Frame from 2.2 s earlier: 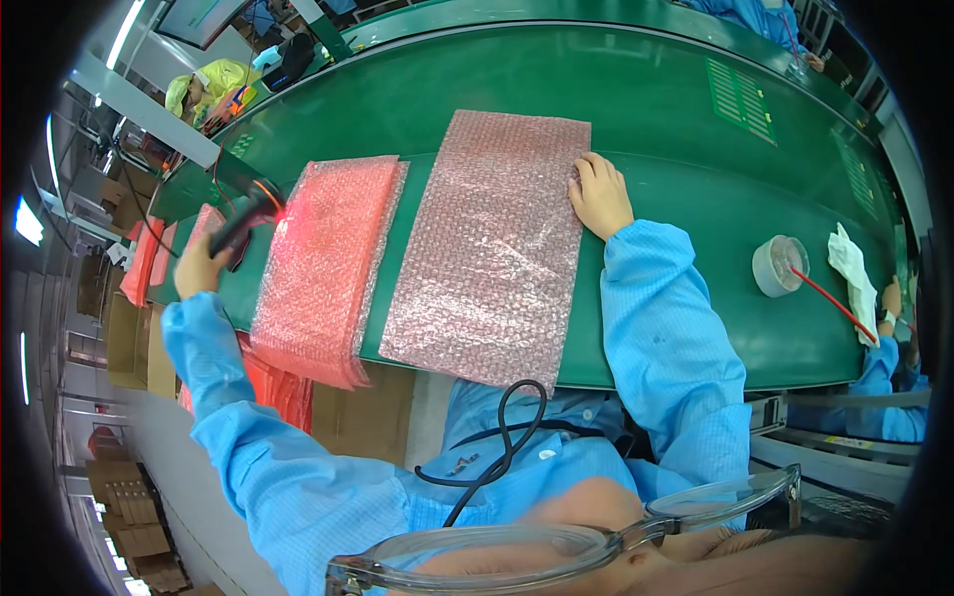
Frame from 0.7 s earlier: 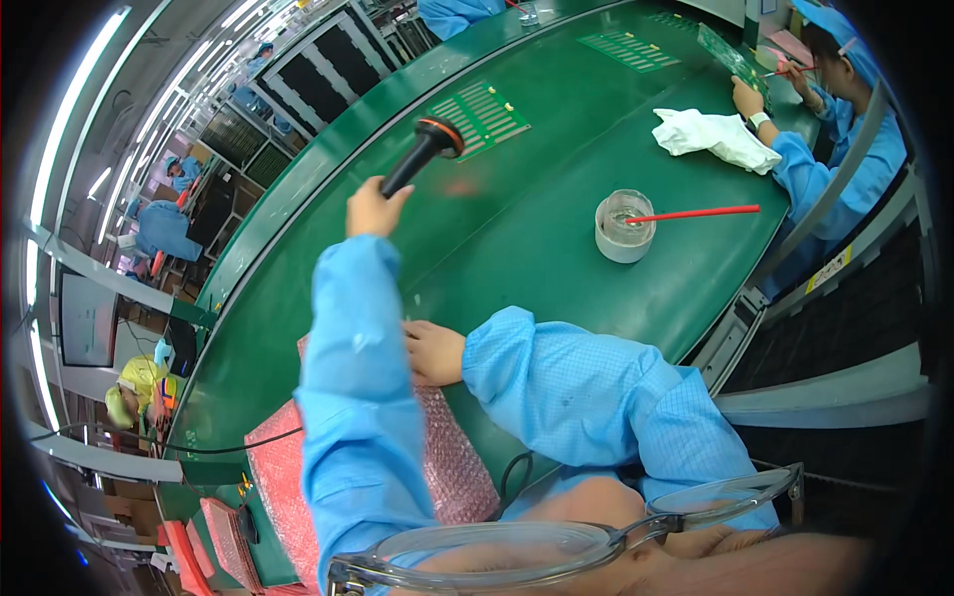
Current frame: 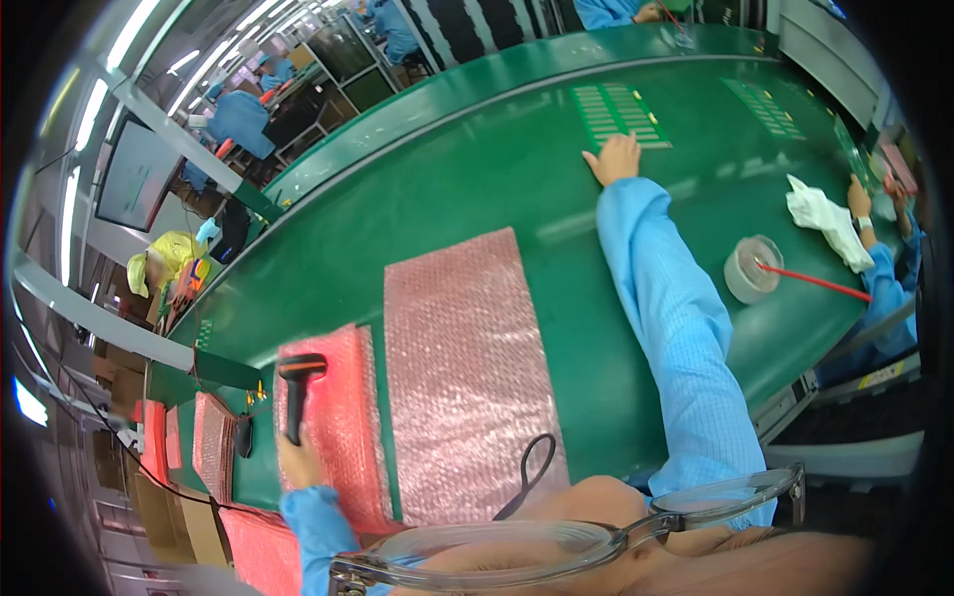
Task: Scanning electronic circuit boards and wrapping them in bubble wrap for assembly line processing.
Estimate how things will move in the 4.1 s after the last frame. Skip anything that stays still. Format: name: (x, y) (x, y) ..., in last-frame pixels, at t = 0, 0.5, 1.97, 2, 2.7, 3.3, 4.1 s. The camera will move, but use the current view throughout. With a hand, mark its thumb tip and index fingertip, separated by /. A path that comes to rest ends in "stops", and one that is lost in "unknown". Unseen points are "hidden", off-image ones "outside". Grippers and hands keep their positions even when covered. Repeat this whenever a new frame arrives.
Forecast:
pink bubble wrap bag: (468, 372) (468, 372) (468, 372) (468, 372) (464, 359) (457, 324) (522, 334)
green circuit board: (620, 116) (627, 112) (529, 368) (550, 355) (629, 262) (614, 376) (518, 360)
left hand: (301, 427)/(290, 433) (308, 426)/(290, 424) (460, 334)/(460, 304) (466, 322)/(465, 290) (473, 297)/(463, 280) (455, 302)/(437, 248) (567, 349)/(566, 277)
right hand: (585, 153)/(616, 137) (616, 140)/(626, 128) (592, 248)/(554, 247) (584, 260)/(564, 251) (658, 225)/(635, 211) (618, 280)/(596, 271) (558, 303)/(547, 280)

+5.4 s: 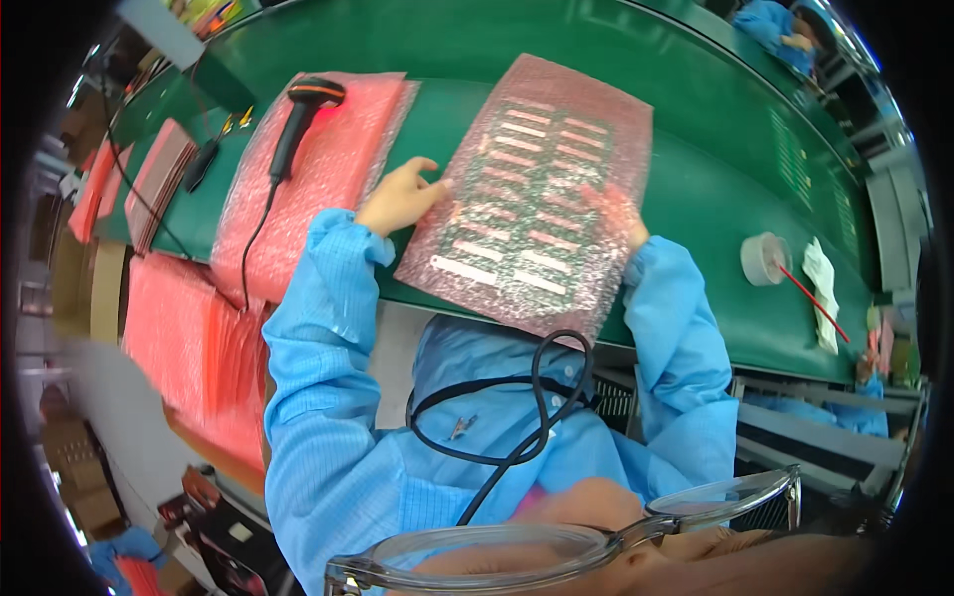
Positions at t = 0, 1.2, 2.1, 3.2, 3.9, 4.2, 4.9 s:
pink bubble wrap bag: (532, 201) (531, 206) (536, 219) (543, 229) (540, 214) stops
green circuit board: (525, 201) (506, 216) (511, 246) (515, 256) (517, 229) stops
left hand: (448, 185)/(433, 168) (412, 264)/(419, 243) (466, 375)/(483, 385) (476, 147)/(490, 147) (456, 122)/(475, 129) (491, 97)/(512, 97) (482, 296)/(493, 245)
right hand: (591, 191)/(588, 177) (554, 237)/(557, 205) (626, 138)/(617, 149) (627, 167)/(622, 155) (633, 150)/(611, 144) (610, 111)/(587, 98) (542, 165)/(517, 126)

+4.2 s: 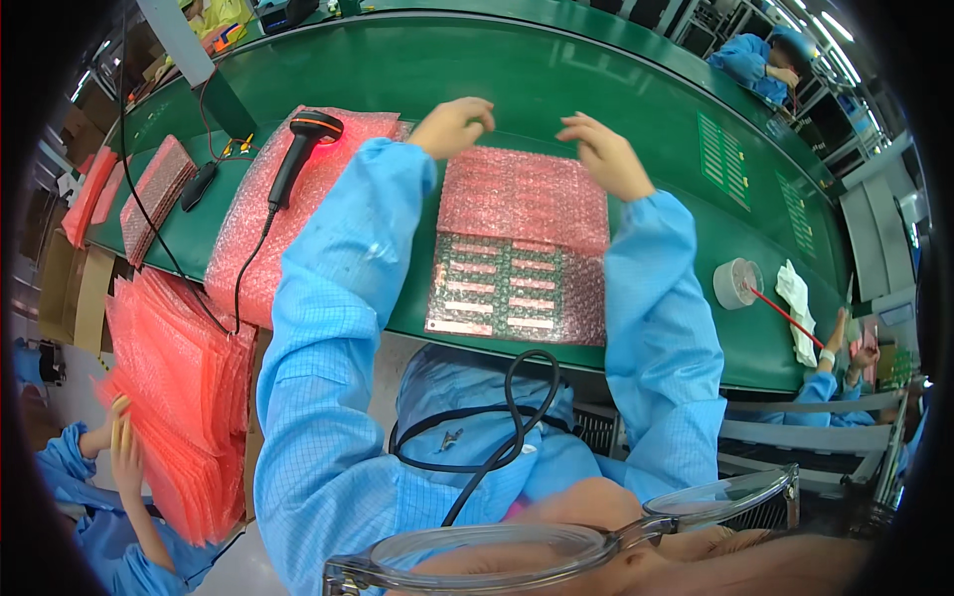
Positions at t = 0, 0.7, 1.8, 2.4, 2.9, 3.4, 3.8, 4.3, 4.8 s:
black and orange barcode scanner: (300, 149) (300, 149) (241, 128) (565, 20) (672, 83) (657, 83) (482, 26) (278, 118) (257, 127)
pink bubble wrap bag: (522, 246) (514, 244) (579, 224) stops
green circuit board: (499, 261) (504, 261) (520, 291) stops
pink bubble wrap bag: (283, 216) (283, 216) (283, 216) (283, 216) (283, 216) (283, 216) (283, 216) (335, 212) (321, 192)
left hand: (475, 133)/(495, 133) (465, 320)/(475, 271) (219, 177)/(195, 175) (515, 40)/(496, 7) (657, 100)/(641, 82) (643, 93)/(628, 80) (447, 27)/outside (245, 162)/(221, 153) (230, 178)/(206, 170)
right hand: (585, 144)/(564, 133) (522, 194)/(499, 158) (520, 504)/(453, 524) (658, 303)/(628, 318) (648, 197)/(636, 188) (645, 192)/(636, 181) (667, 177)/(667, 169) (414, 115)/(426, 109) (392, 80)/(395, 79)

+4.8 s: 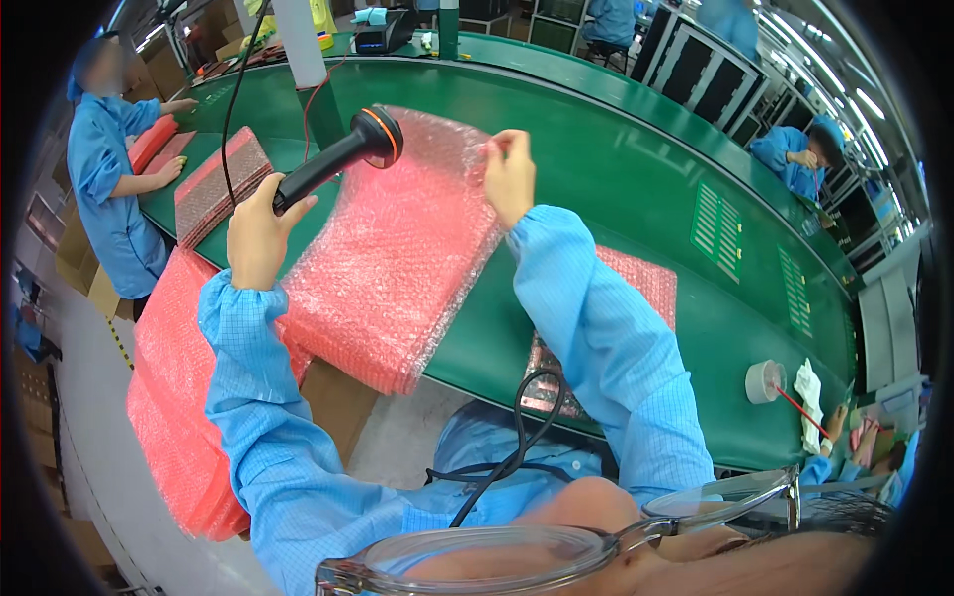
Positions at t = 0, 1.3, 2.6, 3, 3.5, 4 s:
black and orange barcode scanner: (346, 153) (407, 152) (604, 96) (382, 121) (414, 180) (415, 181)
green circuit board: (717, 231) (686, 209) (665, 207) stops
pink bubble wrap bag: (405, 246) (515, 320) stops
left hand: (310, 201)/(285, 183) (368, 193)/(351, 175) (572, 100)/(551, 76) (342, 166)/(318, 141) (397, 225)/(378, 217) (399, 225)/(379, 219)
right hand: (493, 144)/(496, 143) (691, 238)/(709, 249) (695, 223)/(705, 237) (702, 229)/(700, 231) (697, 233)/(697, 238) (697, 214)/(703, 221)

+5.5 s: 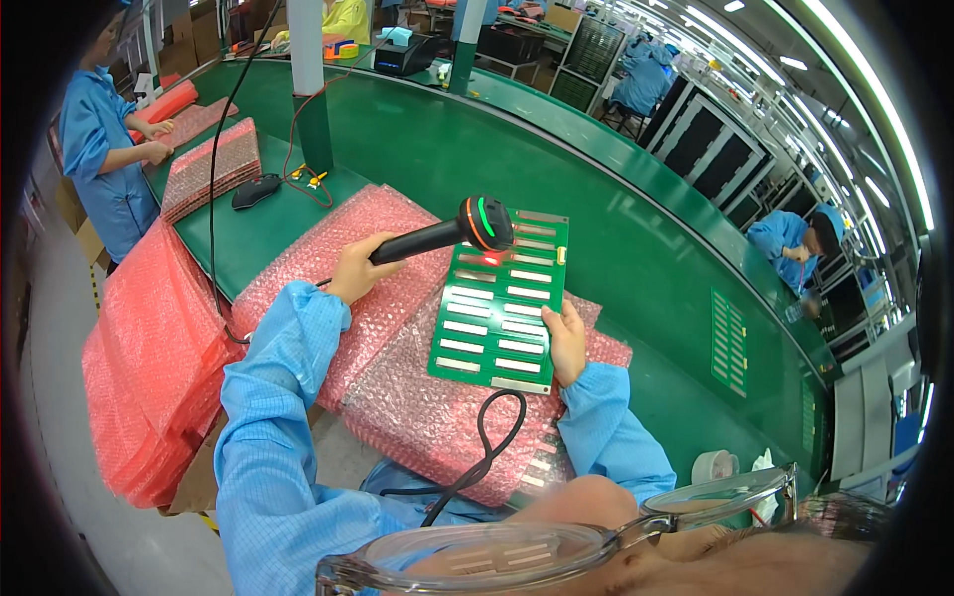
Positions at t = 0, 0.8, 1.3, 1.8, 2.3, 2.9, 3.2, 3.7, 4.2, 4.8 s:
black and orange barcode scanner: (447, 234) (406, 208) (379, 208) stops
green circuit board: (501, 301) (502, 304) (502, 304) (510, 302) (601, 303) (645, 337) (672, 344) (652, 347) (647, 349) (631, 352)
pink bubble wrap bag: (447, 399) (447, 399) (447, 399) (447, 399) (479, 329) (486, 347) (474, 366) (444, 353) (476, 294) (505, 332)
left hand: (403, 265)/(398, 238) (380, 247)/(366, 237) (363, 245)/(345, 247) (365, 252)/(340, 241) (571, 445)/(557, 422) (542, 421)/(547, 398) (532, 356)/(543, 331) (509, 301)/(513, 279) (507, 189)/(517, 180) (561, 387)/(547, 360)
right hand: (544, 309)/(541, 294) (544, 309)/(540, 300) (544, 308)/(539, 298) (557, 310)/(550, 297) (641, 332)/(631, 317) (674, 372)/(668, 352) (694, 382)/(690, 362) (679, 379)/(675, 361) (675, 378)/(671, 360) (664, 378)/(661, 362)

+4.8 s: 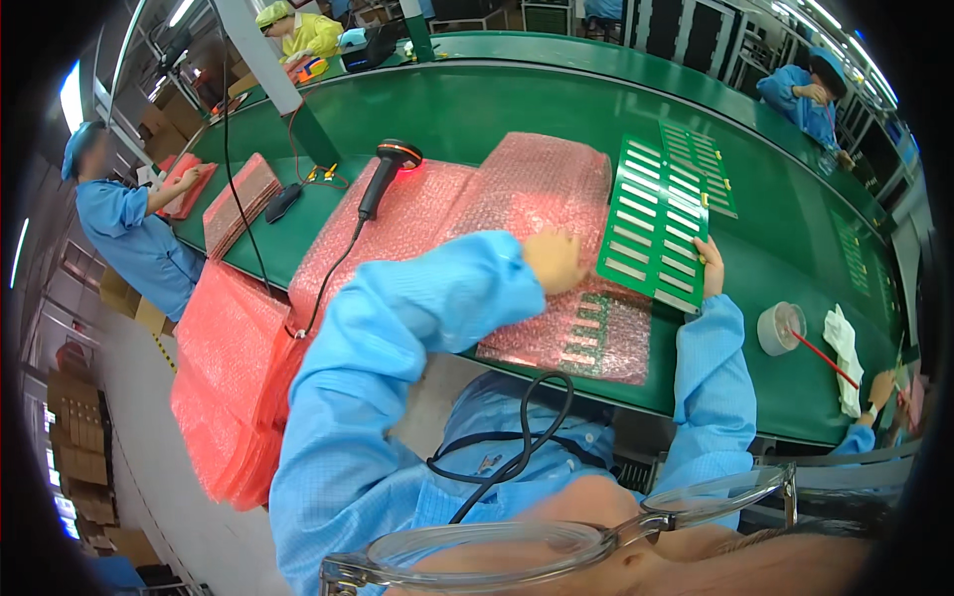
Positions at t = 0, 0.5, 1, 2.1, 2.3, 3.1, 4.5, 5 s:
black and orange barcode scanner: (385, 171) (385, 171) (385, 171) (385, 171) (385, 171) (385, 171) (389, 169) (576, 91)
green circuit board: (656, 223) (682, 216) (652, 249) (628, 269) (615, 269) (600, 254) (488, 287) (502, 289)
pink bubble wrap bag: (529, 238) (522, 242) (516, 254) (509, 244) (516, 266) (510, 261) (513, 272) (527, 280)
left hand: (588, 267)/(568, 247) (547, 219)/(539, 211) (542, 222)/(535, 218) (514, 196)/(514, 180) (545, 234)/(541, 206) (534, 248)/(557, 207) (389, 199)/(370, 181) (563, 114)/(551, 105)
right hand: (697, 241)/(689, 227) (720, 240)/(711, 223) (704, 251)/(685, 224) (682, 247)/(662, 230) (640, 223)/(627, 218) (629, 218)/(619, 215) (515, 320)/(509, 292) (590, 371)/(585, 344)

